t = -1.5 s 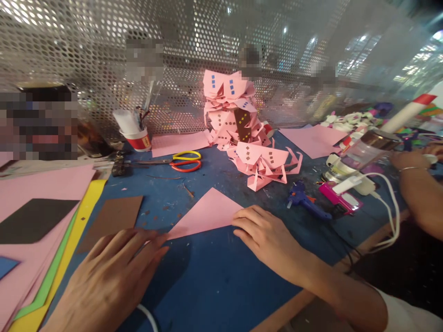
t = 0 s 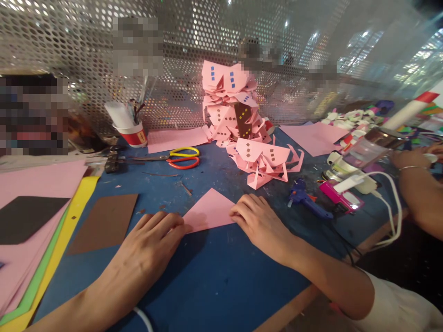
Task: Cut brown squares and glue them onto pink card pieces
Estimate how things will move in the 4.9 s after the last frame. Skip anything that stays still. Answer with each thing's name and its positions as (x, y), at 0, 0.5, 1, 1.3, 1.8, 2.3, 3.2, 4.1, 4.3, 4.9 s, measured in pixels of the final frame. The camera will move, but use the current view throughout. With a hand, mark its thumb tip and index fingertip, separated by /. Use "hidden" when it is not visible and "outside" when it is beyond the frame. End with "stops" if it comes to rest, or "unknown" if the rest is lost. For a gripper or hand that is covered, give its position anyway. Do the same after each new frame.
left hand: (180, 234)/(190, 232) (198, 258)/(201, 232) (200, 263)/(200, 232) (200, 261)/(200, 233) (199, 260)/(200, 233) (198, 261)/(201, 233) (200, 262)/(205, 233) (197, 263)/(198, 235) (192, 263)/(192, 236) (181, 270)/(181, 241)
right hand: (235, 216)/(233, 218) (239, 217)/(230, 217) (214, 265)/(206, 236) (217, 263)/(210, 235) (233, 254)/(224, 231) (245, 245)/(236, 228) (248, 246)/(238, 226) (246, 244)/(236, 229) stops

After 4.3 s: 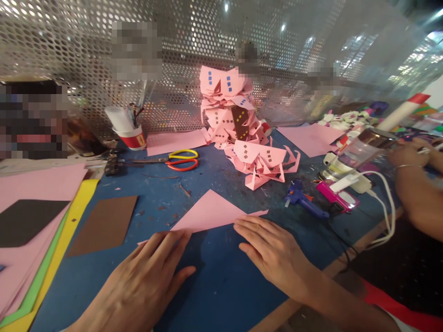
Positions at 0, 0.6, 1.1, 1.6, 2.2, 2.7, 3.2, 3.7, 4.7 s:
folded pink paper triangle: (210, 212) (211, 213) (208, 216) (208, 210) (176, 224) (188, 236) (181, 244) (194, 289) (211, 229)
left hand: (191, 263)/(191, 236) (180, 269)/(180, 241) (173, 258)/(178, 240) (185, 249)/(186, 240) (171, 240)/(179, 243) (174, 239)/(174, 252) (175, 240)/(178, 228) (197, 261)/(205, 248) unknown
right hand: (244, 243)/(234, 229) (245, 243)/(233, 229) (231, 230)/(231, 231) (226, 214)/(229, 217) (202, 227)/(201, 213) (211, 214)/(212, 213) (226, 204)/(214, 199) (203, 241)/(206, 237) (225, 205)/(230, 211)

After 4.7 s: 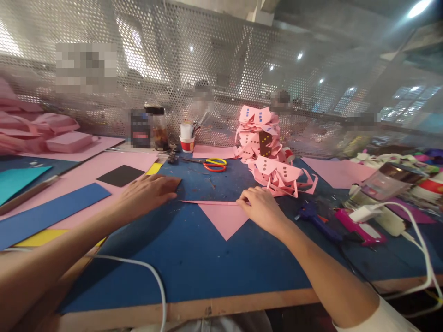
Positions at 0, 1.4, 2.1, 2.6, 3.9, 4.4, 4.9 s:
folded pink paper triangle: (225, 216) (228, 197) (226, 201) (226, 202) (226, 227) (227, 224) (223, 224)
brown card piece: hidden hidden (149, 178) (163, 171) (154, 181) stops
right hand: (240, 200)/(243, 206) (245, 188)/(246, 194) (244, 190)/(245, 197) (243, 190)/(245, 197) (235, 207)/(238, 212) (237, 204)/(237, 203) (222, 247)/(224, 222)

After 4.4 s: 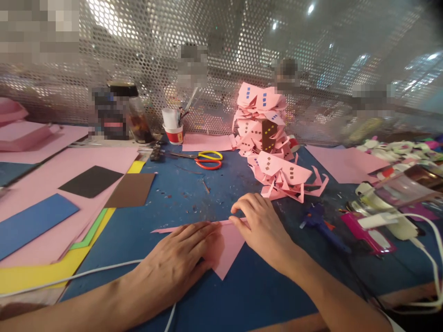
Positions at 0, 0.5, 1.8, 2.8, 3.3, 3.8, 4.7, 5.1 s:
folded pink paper triangle: (224, 244) (219, 246) (218, 235) stops
left hand: (209, 259)/(222, 235) (211, 261)/(223, 239) (206, 260)/(219, 243) (205, 277)/(223, 244) (206, 275)/(224, 245) stops
right hand: (235, 218)/(235, 217) (219, 276)/(220, 243) (227, 246)/(225, 242) (229, 247)/(225, 247) (229, 246)/(225, 245) (234, 240)/(228, 238) (231, 249)/(225, 249) (230, 252)/(225, 253)

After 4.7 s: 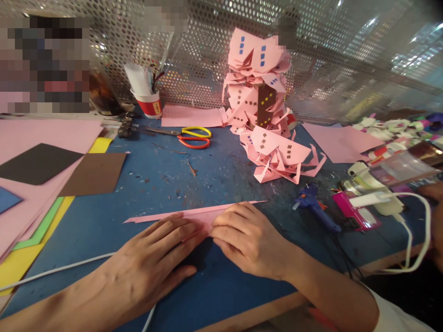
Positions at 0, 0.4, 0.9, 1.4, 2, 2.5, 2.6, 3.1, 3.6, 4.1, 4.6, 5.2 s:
left hand: (191, 263)/(208, 233) (192, 263)/(208, 234) (194, 263)/(208, 237) (191, 258)/(208, 236) (200, 232)/(205, 236) (201, 232)/(203, 234) (201, 232)/(203, 235) (204, 231)/(203, 235) (201, 233)/(204, 232) (191, 238)/(202, 234) (181, 239)/(203, 233) (184, 236)/(202, 236)
right hand: (219, 238)/(212, 238) (218, 241)/(213, 241) (216, 245)/(216, 246) (219, 244)/(217, 246) (218, 234)/(215, 231) (228, 235)/(218, 230) (229, 236)/(218, 230) (233, 227)/(221, 229) (220, 232)/(215, 229) (220, 232)/(215, 231) (221, 232)/(217, 232) (228, 223)/(220, 227)

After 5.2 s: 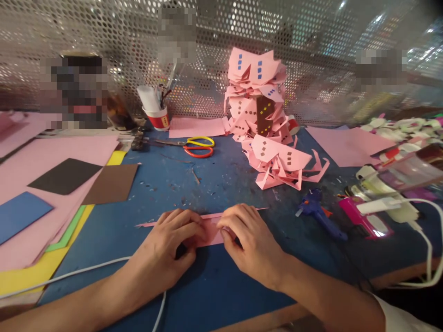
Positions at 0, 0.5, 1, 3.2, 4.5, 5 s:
folded pink paper triangle: (210, 230) (212, 230) (210, 233) (146, 216) (119, 191) (110, 184)
scissors with red and yellow handles: (188, 146) (188, 146) (188, 146) (183, 145) (193, 189) (189, 216)
left hand: (187, 242)/(204, 243) (186, 243)/(203, 245) (198, 233)/(209, 218) (141, 223)/(145, 214) (106, 191)/(119, 191) (91, 182)/(107, 181)
right hand: (228, 230)/(220, 234) (231, 215)/(224, 213) (228, 216)/(227, 217) (195, 150)/(196, 141) (197, 209)/(204, 205) (196, 226)/(204, 231)

